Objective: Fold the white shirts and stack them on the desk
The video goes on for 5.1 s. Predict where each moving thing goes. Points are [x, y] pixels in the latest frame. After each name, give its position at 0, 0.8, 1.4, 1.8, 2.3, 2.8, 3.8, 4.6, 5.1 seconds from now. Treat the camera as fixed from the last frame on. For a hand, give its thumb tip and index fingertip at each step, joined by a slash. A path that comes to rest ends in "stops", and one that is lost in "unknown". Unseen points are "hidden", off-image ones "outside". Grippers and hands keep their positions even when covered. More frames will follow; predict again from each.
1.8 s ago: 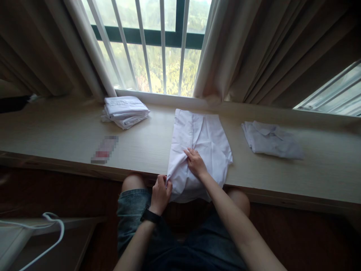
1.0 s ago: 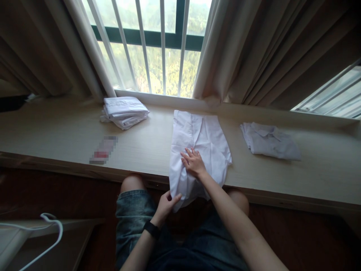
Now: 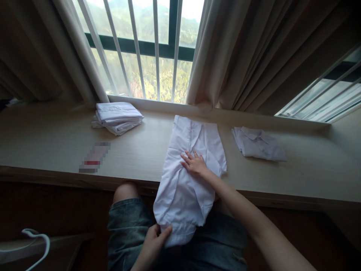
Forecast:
white collared shirt: [190, 178] [180, 168] [183, 166] [180, 164] [179, 163] [179, 155] [183, 156] [187, 160] [187, 159]
right hand: [183, 162]/[182, 155] [187, 163]/[192, 157] [209, 165]/[208, 157] [242, 192]/[231, 175] [260, 204]/[249, 192] [256, 166]/[257, 170] [218, 163]/[218, 155] [212, 166]/[210, 159] [172, 159]/[173, 157]

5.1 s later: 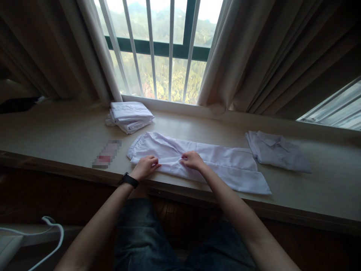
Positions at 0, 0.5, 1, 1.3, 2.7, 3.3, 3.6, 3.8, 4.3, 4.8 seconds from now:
white collared shirt: [197, 162] [194, 160] [193, 160] [193, 160] [179, 156] [179, 155] [178, 155] [177, 155] [180, 158] [168, 155]
left hand: [161, 164]/[157, 167] [161, 161]/[164, 156] [169, 156]/[168, 146] [167, 153]/[167, 142] [191, 159]/[193, 152] [184, 157]/[184, 157] [189, 157]/[190, 150] [190, 159]/[190, 151] [189, 160]/[189, 152] [188, 162]/[189, 153]
right hand: [182, 160]/[182, 158] [178, 149]/[179, 148] [177, 147]/[175, 146] [173, 150]/[173, 151] [247, 165]/[250, 169] [254, 169]/[257, 172] [249, 166]/[251, 167] [245, 163]/[247, 164] [250, 166]/[250, 171] [204, 148]/[208, 149]

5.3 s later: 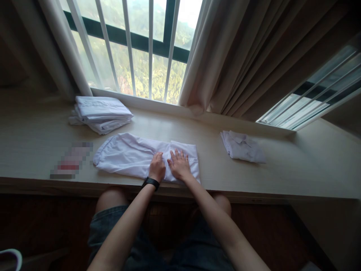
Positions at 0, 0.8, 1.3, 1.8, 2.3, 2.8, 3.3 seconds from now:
left hand: [162, 160]/[165, 153] [147, 173]/[150, 162] [150, 175]/[154, 165] stops
right hand: [169, 160]/[171, 152] [168, 163]/[172, 156] [170, 162]/[171, 158] [169, 164]/[168, 163] [170, 162]/[168, 161] [170, 162]/[168, 162] [169, 164]/[165, 164]

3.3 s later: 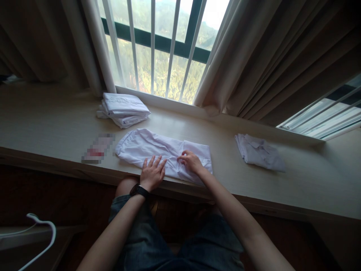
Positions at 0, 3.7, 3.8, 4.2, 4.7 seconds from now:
white collared shirt: [165, 155] [186, 164] stops
right hand: [182, 161]/[178, 160] [210, 163]/[208, 166] [209, 161]/[209, 163] [207, 164]/[208, 160] [216, 155]/[215, 155]

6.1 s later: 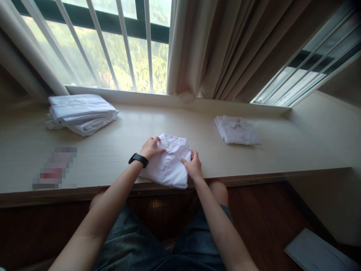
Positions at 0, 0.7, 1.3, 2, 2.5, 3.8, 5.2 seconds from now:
left hand: [166, 151]/[160, 141] [148, 145]/[144, 143] [150, 157]/[148, 145] [168, 162]/[167, 149] [167, 162]/[163, 150] [155, 169]/[153, 170] [167, 168]/[164, 163]
right hand: [183, 159]/[191, 151] [186, 167]/[192, 162] [186, 153]/[186, 147] [169, 160]/[169, 149] [169, 162]/[171, 151] [192, 178]/[199, 176] unknown

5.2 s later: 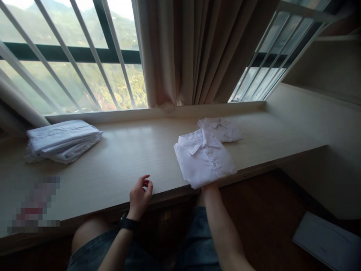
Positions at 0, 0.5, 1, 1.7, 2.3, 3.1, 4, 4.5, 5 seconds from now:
white button-up shirt: [62, 135] [62, 135] [62, 135] [62, 135] [62, 135] [66, 140] [101, 95] [170, 139] [181, 142]
left hand: [152, 182]/[150, 177] [156, 175]/[154, 177] [157, 174]/[154, 177] [155, 175]/[153, 180] [150, 176]/[152, 181] [73, 133]/[68, 137] [6, 10]/outside [92, 36]/outside [99, 79]/[104, 73]

